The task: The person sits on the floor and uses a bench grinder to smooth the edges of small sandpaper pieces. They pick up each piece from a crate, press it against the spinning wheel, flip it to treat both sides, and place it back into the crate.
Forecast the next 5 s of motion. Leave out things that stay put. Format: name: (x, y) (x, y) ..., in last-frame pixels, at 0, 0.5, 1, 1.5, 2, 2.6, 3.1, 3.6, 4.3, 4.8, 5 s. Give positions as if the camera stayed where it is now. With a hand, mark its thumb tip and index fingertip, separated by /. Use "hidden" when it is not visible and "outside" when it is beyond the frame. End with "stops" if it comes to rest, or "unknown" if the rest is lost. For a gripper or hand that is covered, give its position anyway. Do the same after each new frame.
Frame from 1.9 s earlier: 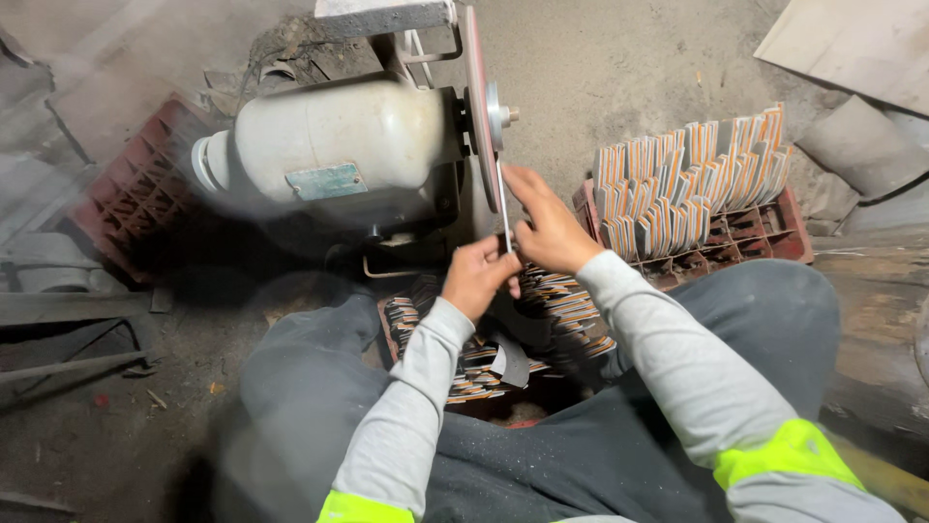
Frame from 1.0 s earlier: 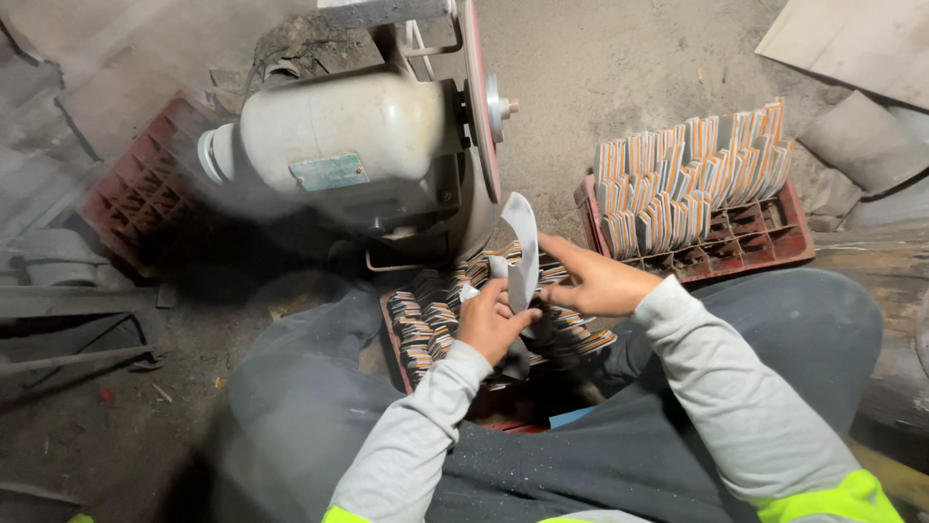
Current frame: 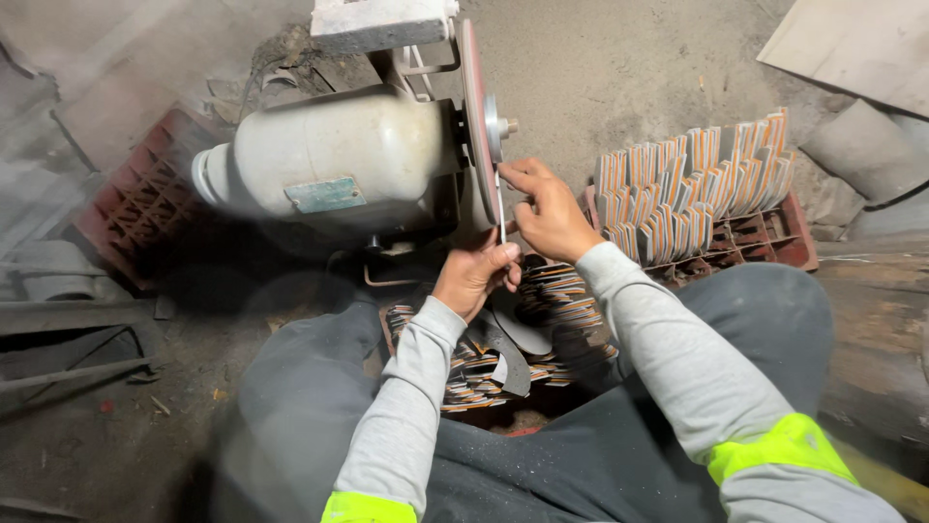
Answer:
curved grey sandpaper piece: (501, 208) (502, 244) (508, 221) (505, 253) (507, 227) (510, 256) (505, 221) (505, 268) (523, 227) (504, 214) (503, 295)
left hand: (512, 248)/(519, 231) (516, 310)/(524, 270) (523, 280)/(532, 246) (520, 325)/(525, 279) (523, 295)/(530, 265) (528, 322)/(537, 297) (525, 297)/(532, 268) (476, 316)/(478, 258) (533, 294)/(533, 278) (513, 269)/(521, 267) (486, 324)/(497, 313)
right hand: (529, 206)/(501, 168) (532, 251)/(503, 214) (533, 226)/(509, 193) (533, 265)/(505, 231) (530, 238)/(507, 203) (535, 250)/(514, 224) (520, 230)/(504, 203) (549, 237)/(530, 233) (526, 259)/(538, 236) (525, 225)/(515, 180) (538, 284)/(529, 244)

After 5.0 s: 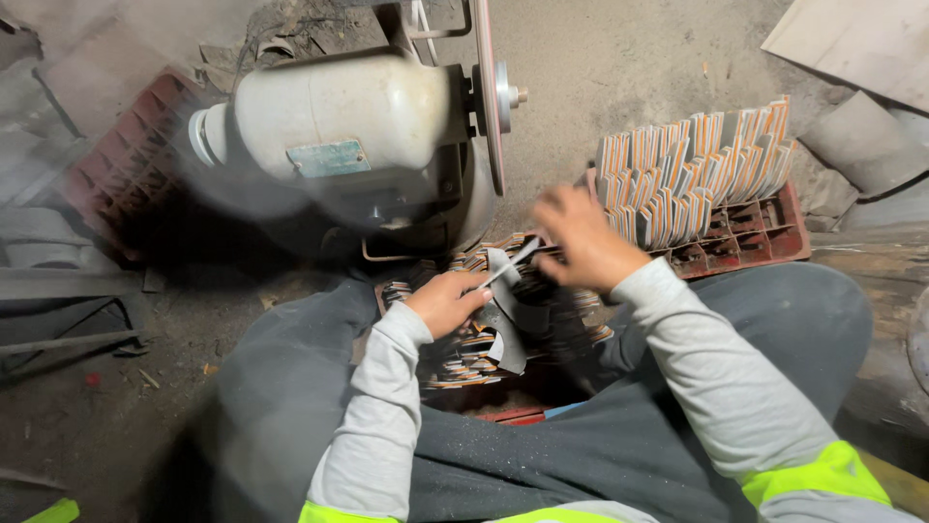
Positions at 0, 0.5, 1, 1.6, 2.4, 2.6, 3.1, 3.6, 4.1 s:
curved grey sandpaper piece: (505, 267) (499, 289) (481, 259) hidden hidden hidden hidden hidden hidden
small stack of curved sandpaper pieces: (509, 346) (509, 346) (489, 326) (482, 290) (475, 284) (480, 292) (497, 290) (752, 144) hidden
curved grey sandpaper piece: (498, 261) (498, 261) (498, 261) (498, 261) (498, 261) (498, 261) (498, 261) (515, 284) (515, 276)
left hand: (487, 297)/(498, 287) (480, 300)/(461, 265) (456, 271)/(454, 245) (456, 252)/(459, 243) (439, 245)/(449, 235) (446, 247)/(461, 238) (483, 258)/(483, 241) (495, 269)/(485, 248) (499, 273)/(495, 256)
right hand: (541, 256)/(534, 214) (524, 314)/(516, 294) (514, 268)/(506, 258) (501, 320)/(491, 276) (500, 303)/(483, 270) (497, 315)/(480, 273) (506, 316)/(504, 269) (741, 166)/(760, 149) (697, 210)/(705, 206)

